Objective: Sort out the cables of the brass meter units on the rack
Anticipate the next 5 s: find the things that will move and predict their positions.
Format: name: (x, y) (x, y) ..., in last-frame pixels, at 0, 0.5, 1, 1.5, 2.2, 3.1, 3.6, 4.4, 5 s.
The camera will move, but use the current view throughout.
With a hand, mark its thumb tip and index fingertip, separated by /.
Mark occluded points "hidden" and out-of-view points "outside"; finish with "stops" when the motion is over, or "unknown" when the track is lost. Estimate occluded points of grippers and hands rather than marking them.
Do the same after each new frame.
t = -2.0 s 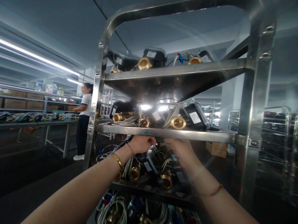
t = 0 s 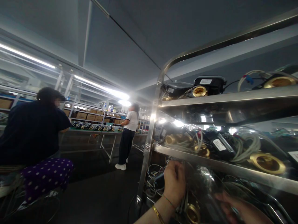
left hand: (180, 167)/(181, 169) (175, 158)/(175, 163) (180, 162)/(177, 165) (212, 187)/(215, 191) (214, 181)/(217, 185) (209, 179)/(213, 182) (211, 184)/(215, 186) (220, 198)/(225, 203) (220, 198)/(223, 201)

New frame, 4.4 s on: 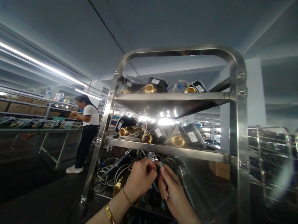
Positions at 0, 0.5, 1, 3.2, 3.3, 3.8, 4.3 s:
small strip of teal stickers: (162, 184) (161, 185) (161, 192) hidden hidden hidden hidden
left hand: (153, 170)/(155, 172) (153, 170)/(154, 171) (151, 167)/(156, 165) unknown
right hand: (161, 167)/(157, 168) (159, 168)/(155, 165) (151, 171)/(149, 167) (151, 156)/(152, 156) (151, 157)/(151, 154) (152, 157)/(151, 153) (154, 158)/(152, 155)

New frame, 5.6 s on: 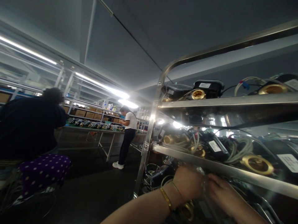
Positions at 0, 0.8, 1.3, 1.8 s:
left hand: (203, 184)/(201, 185) (196, 179)/(199, 181) stops

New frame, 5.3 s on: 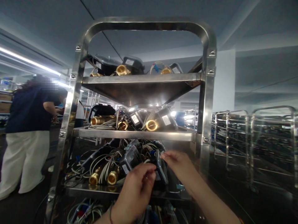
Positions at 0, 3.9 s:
left hand: (155, 176)/(158, 171) (150, 153)/(155, 153)

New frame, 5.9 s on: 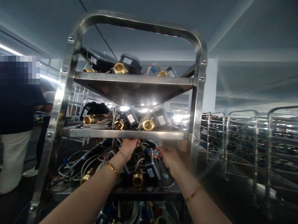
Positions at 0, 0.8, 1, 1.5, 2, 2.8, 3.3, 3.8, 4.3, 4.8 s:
small strip of teal stickers: (159, 158) (162, 172) (160, 171) (161, 160) (160, 160) (160, 159) (159, 158) (159, 158) (158, 157) (156, 155)
left hand: (141, 136)/(139, 141) (150, 154)/(149, 157) (151, 154)/(150, 157) (152, 153)/(151, 156) (152, 149)/(153, 151) (152, 145)/(153, 148) (149, 154)/(149, 156) (149, 154)/(149, 156) (149, 154)/(150, 155) (150, 148)/(154, 149)
right hand: (159, 143)/(156, 150) (160, 152)/(159, 159) (160, 154)/(159, 153) (160, 149)/(162, 151) (158, 149)/(160, 152) (159, 148)/(158, 154) (161, 149)/(159, 154) (160, 149)/(159, 155) (159, 149)/(158, 154) (155, 146)/(152, 150)

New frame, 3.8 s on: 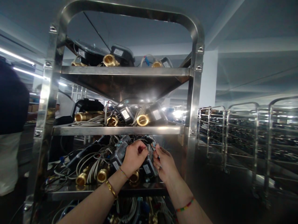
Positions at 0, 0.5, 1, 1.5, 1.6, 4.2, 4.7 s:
small strip of teal stickers: (155, 154) (154, 153) (153, 151) (151, 143) (150, 142) hidden hidden
left hand: (145, 150)/(146, 152) (145, 150)/(146, 151) (146, 144)/(150, 145) (145, 141)/(148, 141) (145, 141)/(148, 142) (148, 142)/(148, 143) (148, 144)/(147, 144)
right hand: (156, 144)/(156, 150) (155, 145)/(154, 150) (151, 141)/(149, 146) (151, 137)/(149, 139) (150, 138)/(148, 140) unknown

